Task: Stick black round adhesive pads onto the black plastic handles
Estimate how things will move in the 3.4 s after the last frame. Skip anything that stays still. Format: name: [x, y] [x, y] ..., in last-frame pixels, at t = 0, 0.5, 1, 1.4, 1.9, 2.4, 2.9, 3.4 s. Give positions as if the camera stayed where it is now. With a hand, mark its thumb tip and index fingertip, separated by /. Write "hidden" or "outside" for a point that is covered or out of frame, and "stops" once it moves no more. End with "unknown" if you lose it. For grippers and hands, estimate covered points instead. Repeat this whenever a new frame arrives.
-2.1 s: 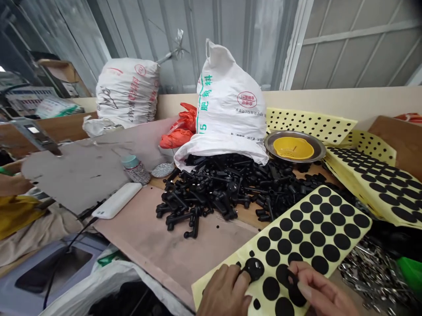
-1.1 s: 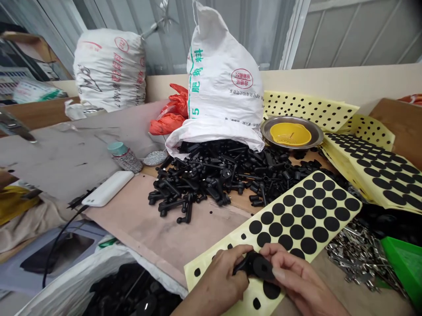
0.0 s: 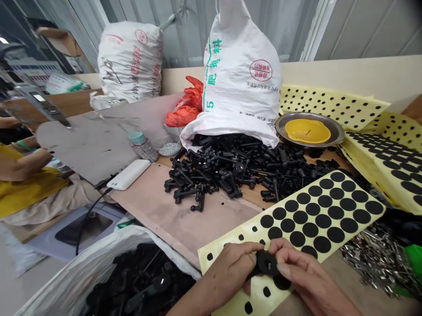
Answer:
left hand: [256, 255]/[272, 257] [253, 259]/[268, 255] [252, 258]/[267, 264] [253, 258]/[267, 269] [254, 257]/[264, 267] [257, 258]/[263, 262] [251, 278]/[262, 256] [259, 263]/[263, 262]
right hand: [278, 264]/[281, 276] [278, 266]/[279, 276] [276, 266]/[282, 280] [273, 265]/[281, 279] stops

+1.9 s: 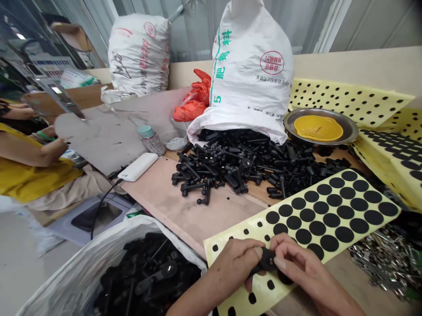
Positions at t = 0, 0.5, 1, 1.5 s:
left hand: [260, 251]/[269, 261] [263, 252]/[268, 256] [256, 270]/[267, 250] [265, 256]/[268, 256]

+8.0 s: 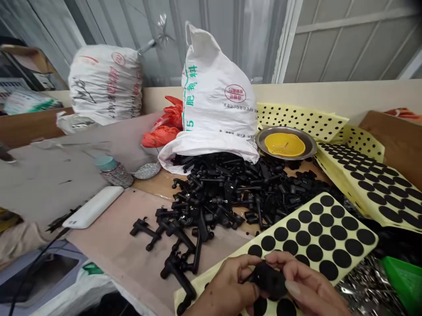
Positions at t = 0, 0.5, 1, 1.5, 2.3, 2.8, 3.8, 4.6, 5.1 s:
black plastic handle: [256, 277] [261, 283] [261, 285] [256, 283] outside hidden hidden hidden hidden
black round adhesive pad: [274, 281] [274, 285] [272, 285] [268, 282] [243, 310] hidden hidden hidden hidden
black plastic handle: [179, 276] [179, 276] [179, 276] [179, 276] [179, 276] [179, 276] [176, 290] [174, 294] [173, 294]
black round adhesive pad: [286, 308] [286, 308] [286, 308] [286, 308] [286, 308] [286, 308] [286, 308] [249, 309] [247, 312]
left hand: [264, 293]/[264, 266] [267, 298]/[276, 279] [262, 287]/[278, 287] [264, 288]/[268, 282] outside/[242, 303] [169, 315]/[173, 289] [183, 285]/[184, 282] [182, 286]/[183, 283] [168, 292]/[168, 268]
right hand: [287, 277]/[289, 289] [285, 280]/[288, 294] [283, 280]/[287, 296] [276, 283]/[282, 300] unknown

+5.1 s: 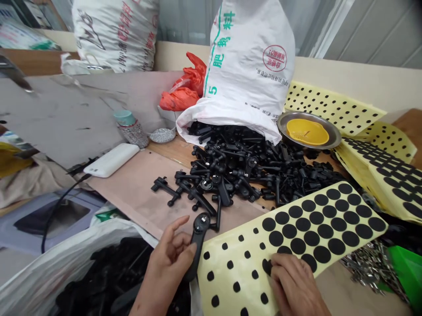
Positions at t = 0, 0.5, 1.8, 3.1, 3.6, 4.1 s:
black plastic handle: [196, 243] [252, 273] [265, 284] [249, 280] [161, 284] hidden
black round adhesive pad: [267, 266] hidden [281, 271] [263, 275] [169, 277] hidden
black round adhesive pad: hidden hidden hidden hidden [298, 275] [289, 272]
left hand: [196, 240]/[191, 222] [263, 282]/[262, 258] [269, 280]/[283, 263] [268, 276]/[265, 263] unknown

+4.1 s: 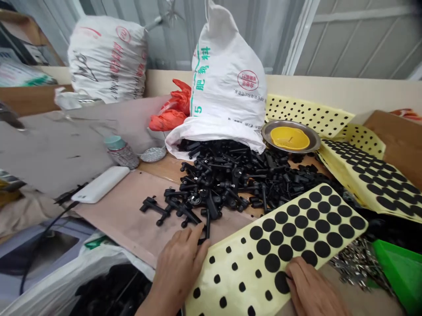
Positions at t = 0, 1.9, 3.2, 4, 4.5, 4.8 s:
black plastic handle: [207, 228] [247, 277] [250, 283] [244, 286] stops
black round adhesive pad: [282, 282] hidden [269, 288] [262, 291] stops
left hand: [203, 241]/[203, 227] [250, 279]/[249, 274] [254, 294]/[267, 277] [244, 295]/[260, 285] [245, 294]/[259, 287] [243, 294]/[257, 297]

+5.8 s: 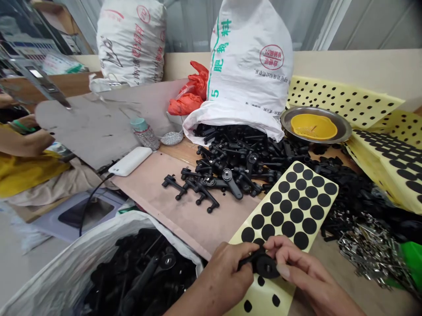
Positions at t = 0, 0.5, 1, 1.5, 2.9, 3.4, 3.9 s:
black plastic handle: [251, 260] [250, 261] [249, 263] [248, 265] [245, 271] [247, 267] [250, 267]
left hand: [250, 266]/[265, 265] [246, 268]/[260, 272] [246, 268]/[260, 268] [247, 269]/[262, 273] [259, 277]/[269, 282] [254, 269]/[261, 270] [253, 269]/[256, 253]
right hand: [281, 264]/[285, 277] [278, 266]/[282, 277] [278, 266]/[283, 278] [278, 265]/[282, 280] [274, 269]/[279, 285] [270, 266]/[275, 283] [269, 262]/[276, 282]

